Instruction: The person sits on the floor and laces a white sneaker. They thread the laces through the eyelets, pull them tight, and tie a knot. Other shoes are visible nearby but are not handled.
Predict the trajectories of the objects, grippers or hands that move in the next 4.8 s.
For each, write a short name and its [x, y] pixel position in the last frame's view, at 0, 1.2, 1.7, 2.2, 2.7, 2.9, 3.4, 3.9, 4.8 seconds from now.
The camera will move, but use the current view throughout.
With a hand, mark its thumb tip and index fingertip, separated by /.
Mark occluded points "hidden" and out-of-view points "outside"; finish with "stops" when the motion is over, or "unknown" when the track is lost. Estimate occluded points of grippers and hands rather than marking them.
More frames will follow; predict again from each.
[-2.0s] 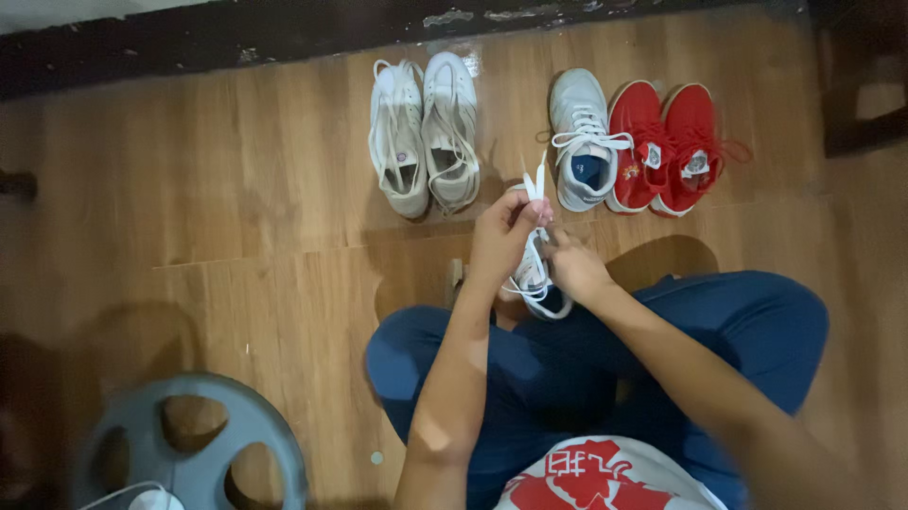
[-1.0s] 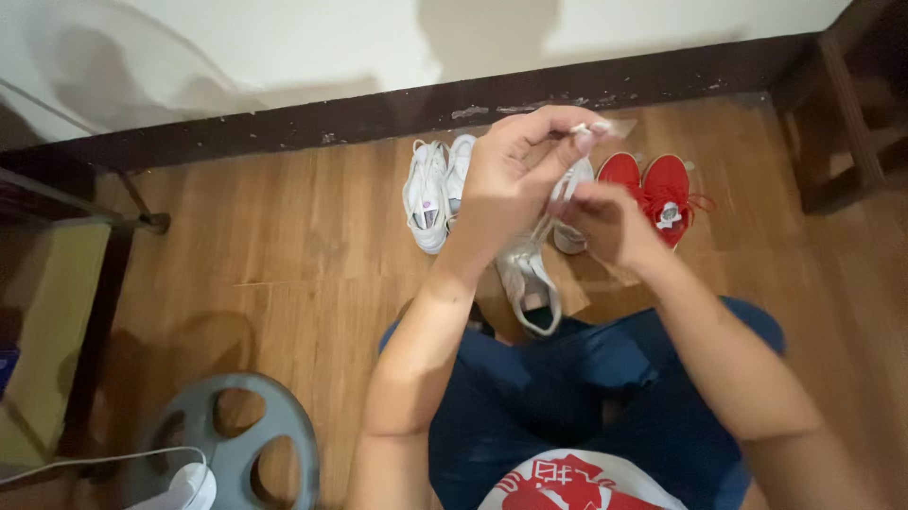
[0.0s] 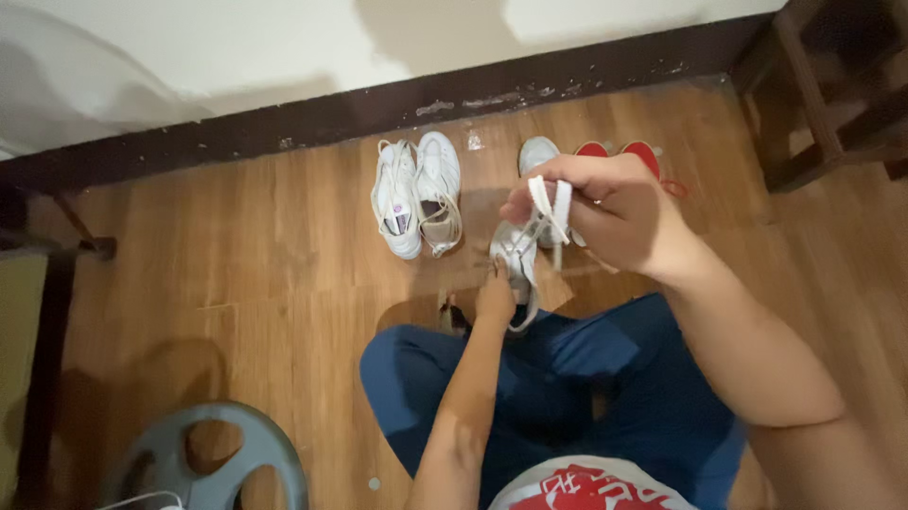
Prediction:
white shoelace: [542, 213] [527, 303] [565, 286] [550, 243] [588, 240] [641, 211] [525, 270] [526, 277] [540, 264]
left hand: [513, 293]/[497, 257] [542, 247]/[555, 234] [748, 437]/[745, 376] [559, 288]/[560, 271] [578, 255]/[580, 237] [629, 205]/[638, 209] [556, 150]/[562, 152] [559, 153]/[558, 152] [533, 270]/[530, 271]
right hand: [548, 198]/[519, 200] [470, 365]/[458, 367] [510, 308]/[496, 283] [580, 234]/[577, 242] [737, 216]/[719, 214] [699, 220]/[675, 208] [605, 250]/[602, 247] [578, 219]/[566, 223] [556, 254]/[552, 253]

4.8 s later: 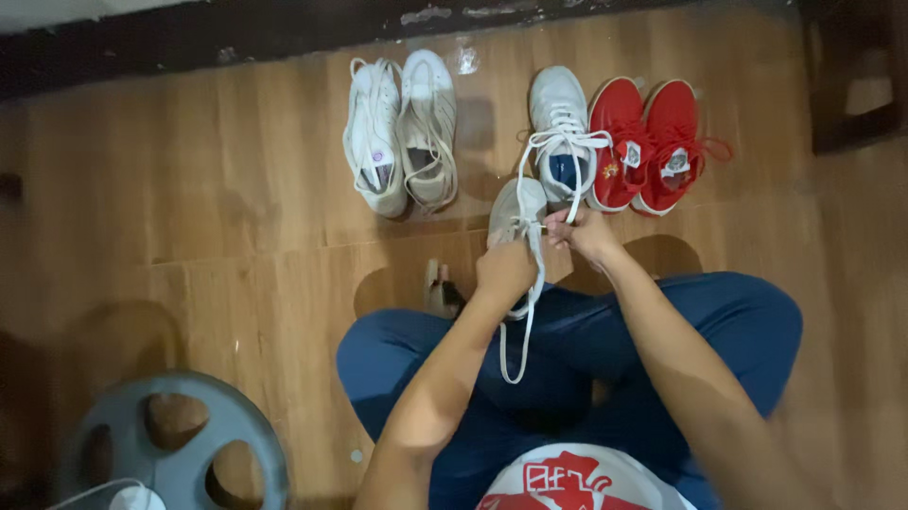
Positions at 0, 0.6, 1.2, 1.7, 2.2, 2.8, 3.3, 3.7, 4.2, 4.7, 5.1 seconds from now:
white shoelace: [533, 234] [533, 240] [523, 243] [522, 250] [532, 243] [530, 240] [527, 239] [532, 242] [529, 239] [523, 242] [545, 272]
left hand: [529, 248]/[525, 247] [530, 236]/[527, 231] [500, 271]/[500, 272] [461, 242]/[466, 249] [523, 247]/[519, 237] [506, 221]/[515, 229] [501, 232]/[503, 240] [518, 267]/[518, 259] [504, 242]/[497, 250] [475, 243]/[473, 253] [585, 379]/[563, 363]
right hand: [552, 224]/[548, 221] [538, 230]/[543, 215] [530, 245]/[534, 238] [539, 242]/[543, 236] [558, 225]/[557, 234] [552, 234]/[550, 238] [553, 229]/[551, 234] [550, 233]/[547, 237] [537, 247]/[543, 235] [544, 246]/[557, 217] [548, 249]/[540, 232]

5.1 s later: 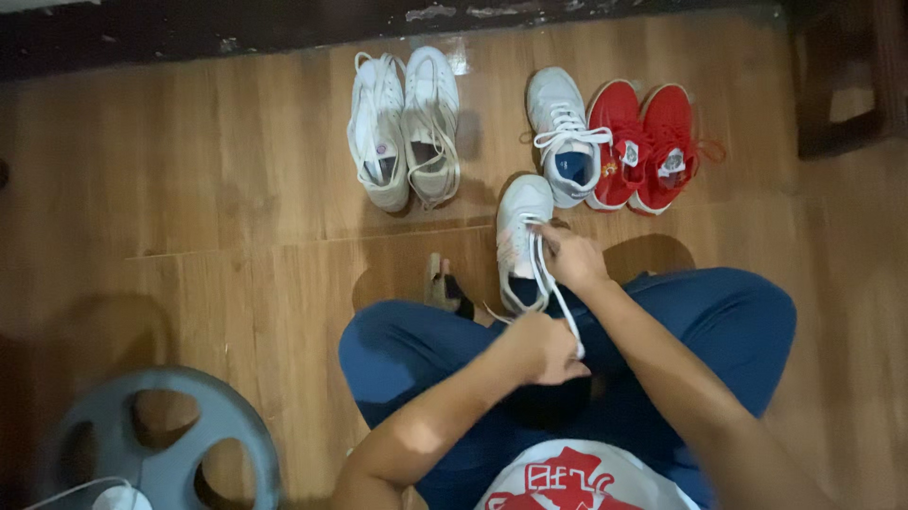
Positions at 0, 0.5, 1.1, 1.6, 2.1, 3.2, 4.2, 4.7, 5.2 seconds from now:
white shoelace: [543, 269] [557, 262] [584, 245] [571, 297] [572, 322] [525, 234] [529, 227] [526, 229] [536, 245]
left hand: [584, 375]/[561, 360] [549, 269]/[541, 268] [555, 268]/[553, 263] [524, 199]/[538, 182] [572, 235]/[606, 174] [519, 224]/[519, 216] [516, 229]/[514, 215] [534, 241]/[517, 213] [540, 257]/[522, 204]
right hand: [545, 246]/[536, 230] [600, 304]/[595, 303] [815, 242]/[805, 241] [729, 279]/[718, 269] [661, 276]/[647, 273] [536, 246]/[531, 233] [533, 243]/[531, 235] [534, 254]/[537, 240] [545, 281]/[548, 267]

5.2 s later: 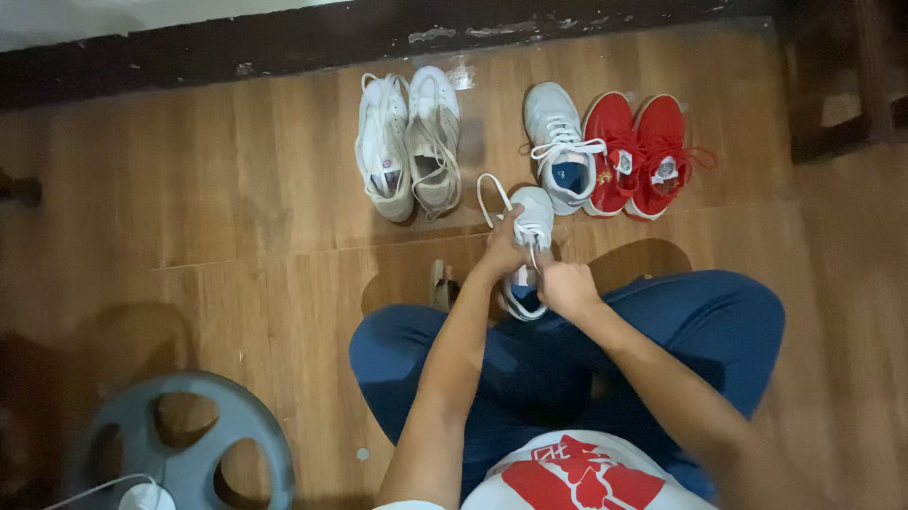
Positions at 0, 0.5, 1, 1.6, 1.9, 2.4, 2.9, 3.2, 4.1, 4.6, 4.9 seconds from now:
white shoelace: [531, 244] [574, 266] [634, 260] [537, 246] [536, 247] [546, 271] [545, 275] [536, 283] [566, 246] [645, 204] [598, 240]
left hand: [535, 257]/[518, 207] [529, 250]/[515, 200] [527, 250]/[511, 203] [518, 220]/[506, 230] [526, 226]/[523, 238] [529, 233]/[523, 237] [531, 245]/[524, 226] [530, 245]/[529, 225] [528, 230]/[530, 232] [540, 234]/[534, 238] [548, 239]/[546, 248]
right hand: [539, 278]/[542, 265] [628, 293]/[625, 288] [843, 290]/[830, 296] [542, 256]/[551, 251] [546, 258]/[559, 252] [531, 330]/[542, 327] [545, 341]/[549, 331] [539, 370]/[543, 365] [634, 233]/[627, 243] outside/[902, 214] [775, 168]/[763, 199]

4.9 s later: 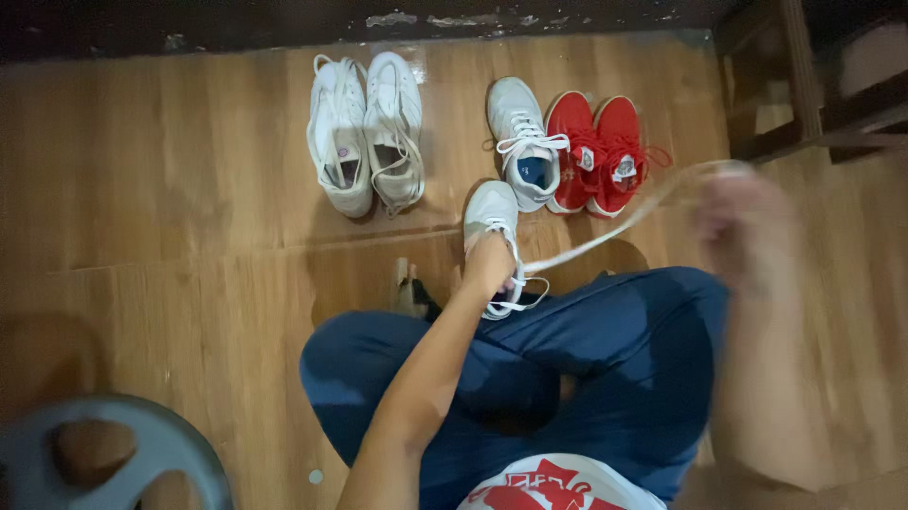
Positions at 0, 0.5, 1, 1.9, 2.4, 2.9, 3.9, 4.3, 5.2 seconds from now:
white sneaker: [492, 248] [494, 248] [511, 230] [521, 207] [506, 204] [481, 227] [481, 245] stops
white shoelace: [567, 256] [518, 235] [559, 188] [529, 219] [525, 222] [497, 223] [492, 233] [483, 223] [493, 240]
left hand: [509, 250]/[507, 260] [517, 246]/[508, 238] [498, 246]/[498, 225] [536, 250]/[531, 226] [529, 249]/[523, 219] [492, 233]/[496, 219] [484, 234]/[480, 235] [422, 178]/[427, 182] [487, 231]/[484, 222]
right hand: [737, 189]/[725, 218] [523, 236]/[519, 230] [641, 182]/[652, 170] [550, 241]/[555, 223] [538, 235]/[547, 213] [503, 225]/[510, 216] [504, 237]/[503, 226] [503, 238]/[506, 231] [510, 225]/[509, 226]

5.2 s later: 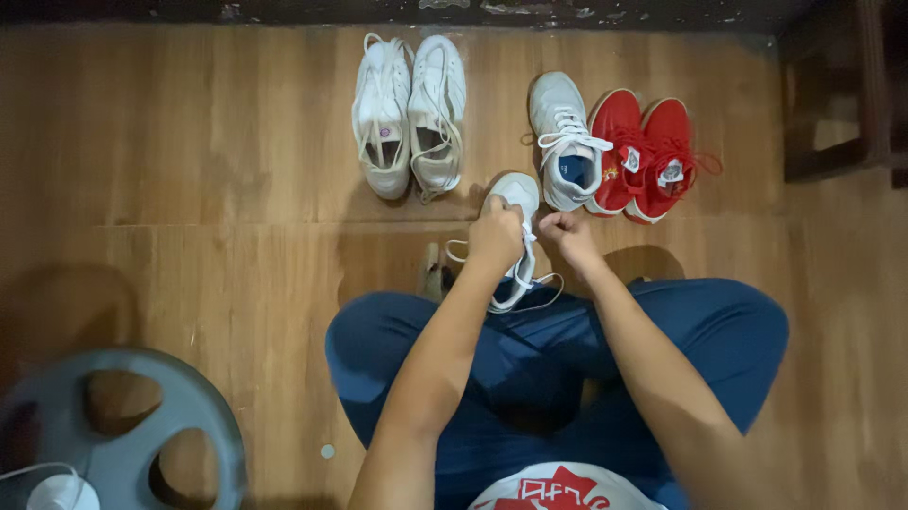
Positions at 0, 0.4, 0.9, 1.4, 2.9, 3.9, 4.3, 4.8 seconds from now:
white shoelace: [525, 238] [526, 227] [520, 234] [516, 234] [535, 267] [519, 233] [510, 223] [502, 211]
left hand: [520, 228]/[518, 219] [515, 232]/[512, 233] [521, 236]/[513, 228] [512, 248]/[503, 246] [529, 238]/[521, 228] [450, 182]/[470, 189] [372, 164]/[401, 171] [421, 188]/[425, 135]
right hand: [542, 225]/[540, 225] [539, 225]/[538, 225] [535, 229]/[536, 213] [522, 251]/[528, 219] [556, 285]/[547, 276] [579, 272]/[574, 262] [572, 256]/[572, 249] [546, 244]/[549, 225]

